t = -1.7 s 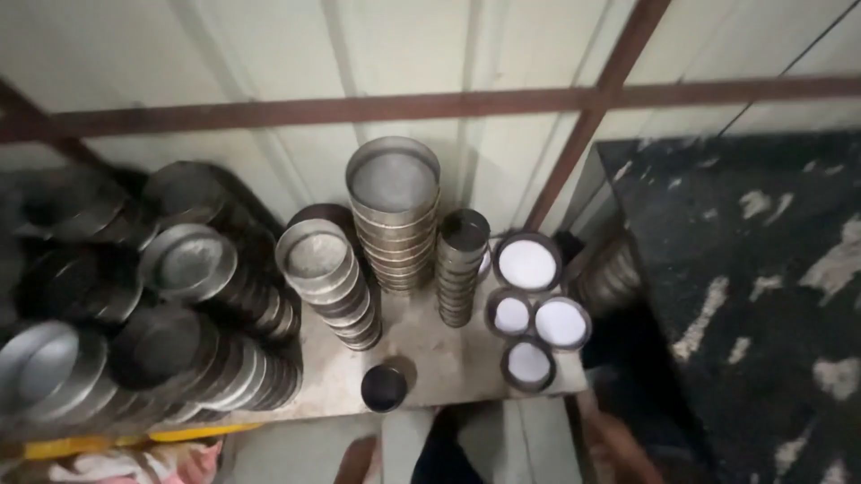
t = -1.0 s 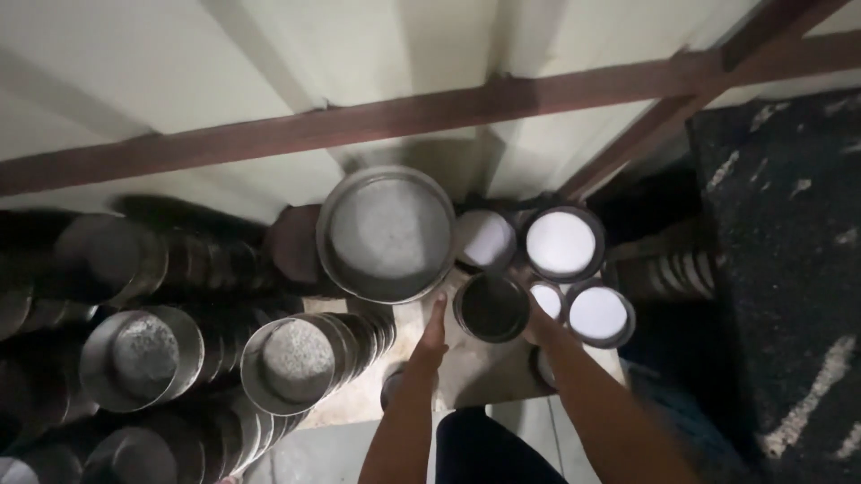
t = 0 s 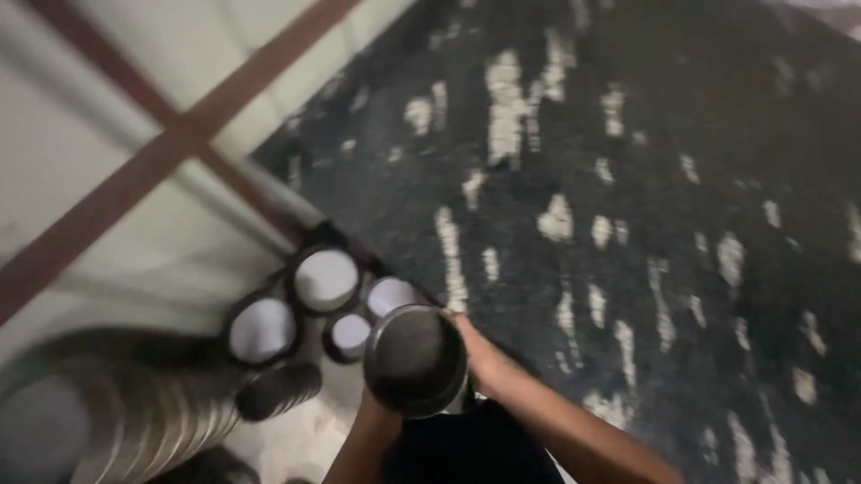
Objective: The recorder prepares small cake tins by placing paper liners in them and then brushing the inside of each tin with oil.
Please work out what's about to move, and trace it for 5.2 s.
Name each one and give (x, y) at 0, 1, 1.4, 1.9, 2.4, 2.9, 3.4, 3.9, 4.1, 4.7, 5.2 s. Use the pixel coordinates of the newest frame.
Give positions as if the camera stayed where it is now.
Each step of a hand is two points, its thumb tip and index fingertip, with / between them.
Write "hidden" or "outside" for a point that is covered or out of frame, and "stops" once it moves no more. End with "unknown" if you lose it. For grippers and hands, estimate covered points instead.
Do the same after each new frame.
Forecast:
small round metal cake tin: (416, 359) (688, 333) (763, 364) (677, 294) stops
small round metal cake tin: hidden hidden (701, 352) (571, 254) (587, 250) stops
small round metal cake tin: hidden hidden hidden (636, 334) (692, 371) (695, 347) stops
small round metal cake tin: hidden hidden hidden hidden (640, 328) (506, 299) (552, 288) stops
small round metal cake tin: hidden hidden hidden hidden hidden (614, 329) (623, 301) stops
small round metal cake tin: hidden hidden hidden hidden hidden hidden (274, 396) (274, 396) (274, 396) (288, 422) (396, 415)
left hand: (390, 352)/(403, 338) (654, 284)/(646, 281) (711, 328)/(695, 296) (560, 259)/(550, 249) (624, 311)/(605, 289) (490, 310)/(481, 306) (487, 381)/(478, 367) (362, 466)/(373, 462) (317, 462)/(331, 460) (278, 441)/(293, 422) (366, 396)/(389, 395)
right hand: (447, 311)/(424, 322) (798, 349)/(790, 321) (812, 398)/(797, 394) (711, 344)/(718, 328) (740, 394)/(736, 390) (633, 369)/(642, 343) (577, 366)/(576, 348) (429, 398)/(434, 403) (371, 385)/(369, 388) (302, 401)/(300, 400) (386, 376)/(381, 363)

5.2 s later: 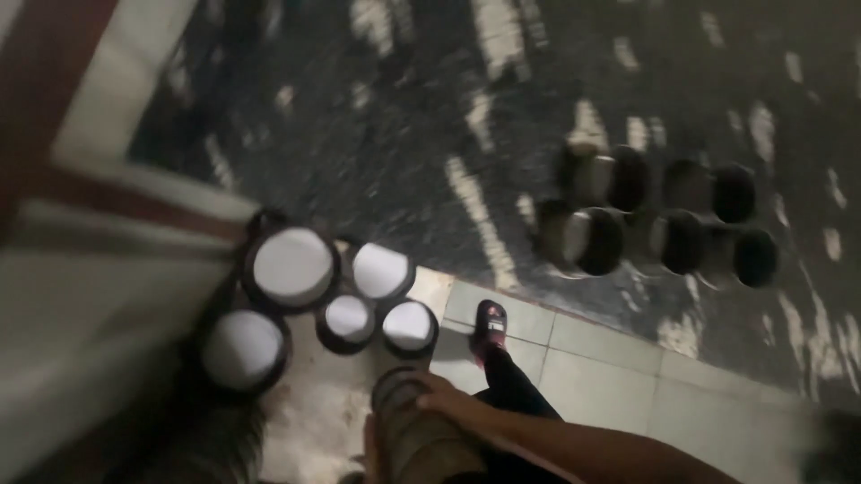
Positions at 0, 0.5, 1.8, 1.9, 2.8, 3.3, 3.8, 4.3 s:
small round metal cake tin: (724, 195) (724, 195) (724, 195) (724, 195) (724, 195) (724, 195) (724, 195) (755, 145)
small round metal cake tin: (612, 179) (612, 179) (612, 179) (612, 179) (612, 179) (612, 179) (612, 179) (640, 118)
small round metal cake tin: (744, 257) (744, 257) (744, 257) (744, 257) (744, 257) (744, 257) (744, 257) (784, 210)
small round metal cake tin: (585, 242) (585, 242) (585, 242) (585, 242) (585, 242) (585, 242) (585, 242) (656, 183)
small round metal cake tin: (673, 242) (673, 242) (673, 242) (673, 242) (673, 242) (673, 242) (673, 242) (724, 143)
small round metal cake tin: (446, 449) (631, 400) (719, 295) (715, 269) (735, 248) (735, 248) (735, 248) (735, 213)
small round metal cake tin: hidden hidden (509, 258) (489, 258) (549, 241) (549, 241) (562, 258) (614, 240)
small round metal cake tin: hidden hidden (624, 282) (624, 282) (742, 300) (797, 302) (803, 307) (783, 272)
small round metal cake tin: hidden hidden hidden hidden (665, 287) (470, 227) (511, 214) (580, 175)
small round metal cake tin: hidden hidden hidden hidden hidden (644, 286) (665, 281) (666, 268)
left hand: (386, 398)/(412, 388) (519, 328)/(551, 335) (510, 276)/(493, 263) (481, 274)/(464, 267) (639, 330)/(623, 299) (489, 261)/(467, 253) (575, 265)/(539, 215) (624, 252)/(606, 194)
right hand: (415, 408)/(398, 381) (655, 321)/(615, 306) (747, 321)/(742, 305) (733, 307)/(737, 293) (762, 338)/(767, 329) (650, 335)/(664, 296) (678, 327)/(715, 277) (677, 288)/(687, 255)

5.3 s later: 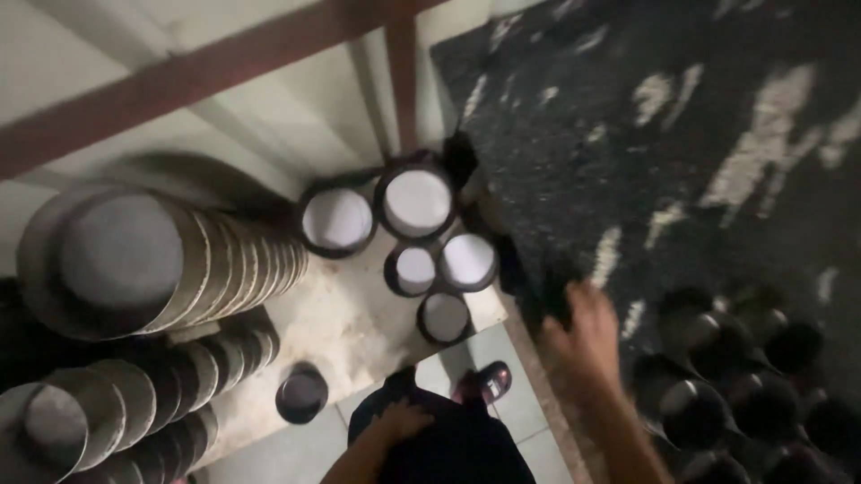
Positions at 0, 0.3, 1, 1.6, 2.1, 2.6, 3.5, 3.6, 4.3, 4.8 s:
stack of white round paper liners: (414, 268) (414, 268) (409, 266) (402, 258) (487, 313) (588, 349) (584, 266) (599, 284) (611, 265) (632, 309)
white round paper liner: hidden hidden hidden hidden hidden hidden hidden hidden (850, 387) outside
left hand: (431, 425)/(437, 418) (408, 360)/(406, 353) (402, 259)/(390, 255) (397, 258)/(395, 262) (500, 305)/(502, 303) (652, 386)/(641, 376) (647, 265)/(640, 269) (667, 276)/(662, 281) (685, 272)/(670, 276) (709, 301)/(697, 305)
right hand: (541, 332)/(560, 295) (539, 288)/(578, 247) (536, 285)/(568, 245) (529, 280)/(565, 240) (577, 279)/(591, 255) (693, 403)/(689, 403) (756, 326)/(753, 326) (774, 333)/(763, 328) (842, 414)/(828, 407) (767, 361)/(751, 357)

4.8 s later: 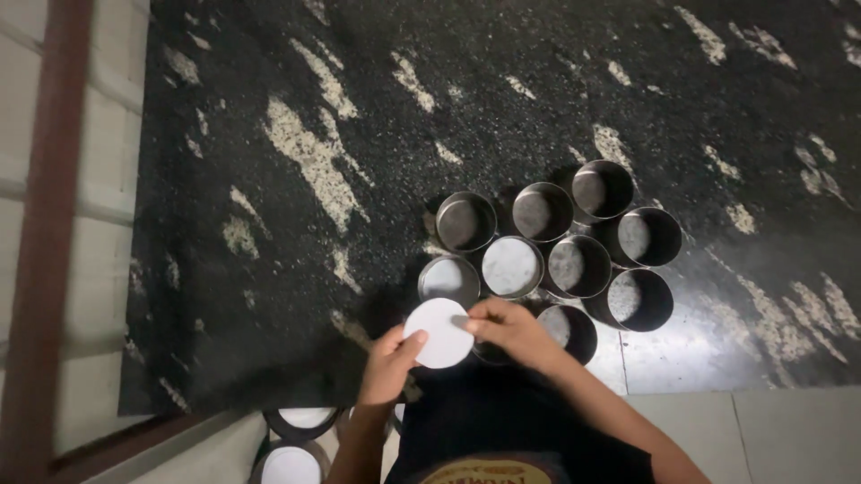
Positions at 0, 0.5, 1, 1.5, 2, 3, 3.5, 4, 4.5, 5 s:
stack of white round paper liners: (439, 332) (453, 317) (437, 318) (459, 311) (467, 305) (448, 303) (459, 300) (475, 301) stops
white round paper liner: hidden (466, 309) (478, 225) (471, 218) stops
white round paper liner: hidden hidden hidden hidden (487, 300) (554, 209) stops
white round paper liner: hidden hidden hidden hidden hidden (586, 213) (619, 259) (598, 262) (602, 258) (598, 253)
left hand: (416, 331)/(425, 328) (430, 324)/(441, 322) (414, 324)/(424, 320) (436, 317)/(448, 315) (436, 313)/(444, 308) (420, 312)/(427, 309) (428, 308)/(436, 304) (445, 307)/(454, 302) stops
right hand: (474, 318)/(474, 315) (491, 302)/(488, 299) (504, 229)/(509, 227) (483, 300)/(487, 310) (508, 286)/(502, 293) (608, 210)/(603, 217) (642, 259)/(634, 263) (625, 270)/(628, 263) (578, 274)/(598, 258) (559, 270)/(575, 252)

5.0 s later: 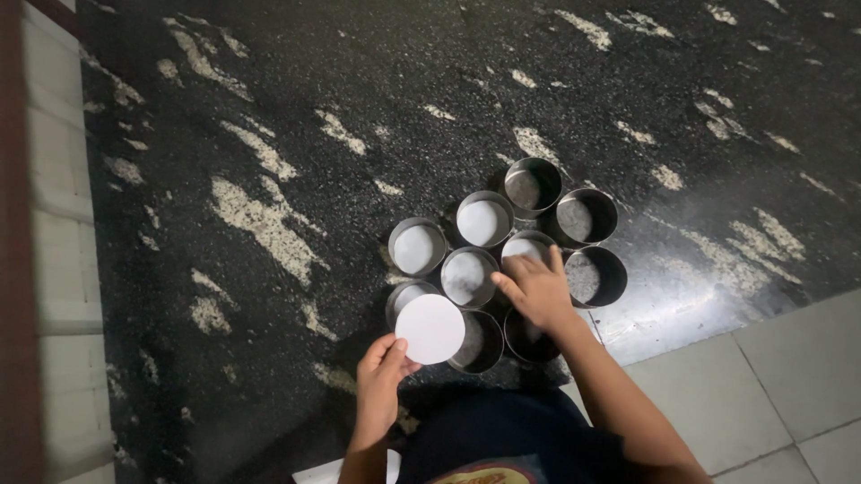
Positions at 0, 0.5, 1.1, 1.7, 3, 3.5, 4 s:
stack of white round paper liners: (429, 328) (433, 332) (441, 336) (389, 328) (380, 333) (420, 344) (452, 343)
white round paper liner: hidden hidden (454, 328) (463, 338) (479, 341) (472, 329) (472, 329)
left hand: (400, 341)/(410, 336) (403, 343)/(412, 337) (416, 345)/(425, 341) (365, 342)/(372, 335) (356, 350)/(363, 344) (384, 352)/(394, 347) (423, 353)/(432, 350)
right hand: (495, 278)/(508, 258) (486, 304)/(486, 298) (477, 331)/(475, 337) (487, 332)/(494, 338) (496, 336)/(495, 327) (485, 327)/(486, 316) (494, 333)/(492, 339)

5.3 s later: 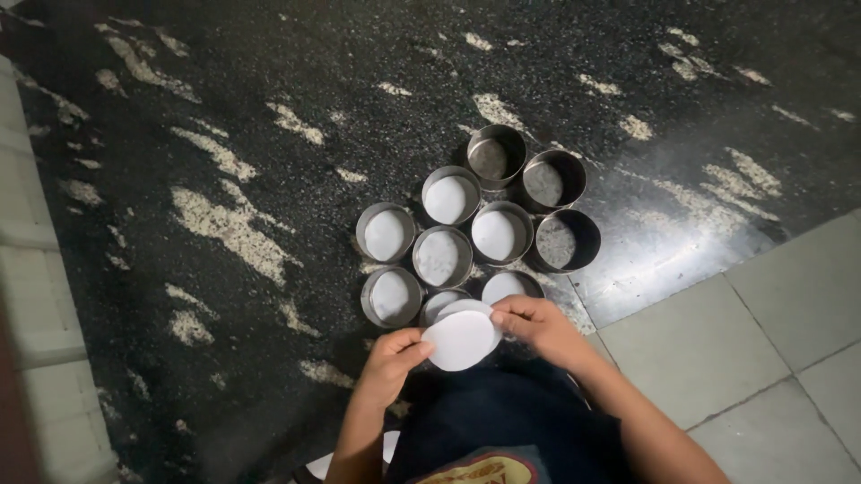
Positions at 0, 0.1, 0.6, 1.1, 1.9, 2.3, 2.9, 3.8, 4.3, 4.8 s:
stack of white round paper liners: (457, 340) (454, 335) (419, 328) (451, 328) (437, 316) (424, 325) (423, 325) (336, 356) outside outside
white round paper liner: (471, 323) (482, 312) (567, 242) (550, 257) (550, 257) (550, 257) (550, 257) (550, 257) (550, 257) hidden
white round paper liner: hidden hidden hidden hidden (481, 288) (530, 202) (500, 221) (500, 221) hidden hidden
white round paper liner: hidden hidden hidden hidden hidden hidden hidden (478, 198) (438, 209) (452, 213)
left hand: (426, 345)/(435, 341) (426, 343)/(434, 340) (399, 325)/(394, 318) (425, 327)/(428, 323) (419, 319)/(420, 319) (404, 327)/(408, 326) (399, 328)/(406, 329) (321, 365)/(331, 363) outside outside
right hand: (499, 314)/(487, 318) (506, 307)/(499, 308) (588, 242)/(589, 238) (509, 296)/(509, 292) (508, 279)/(504, 278) (559, 202)/(564, 201) (451, 305)/(453, 310) (500, 199)/(502, 197) (464, 229)/(468, 219) (456, 232)/(460, 232)

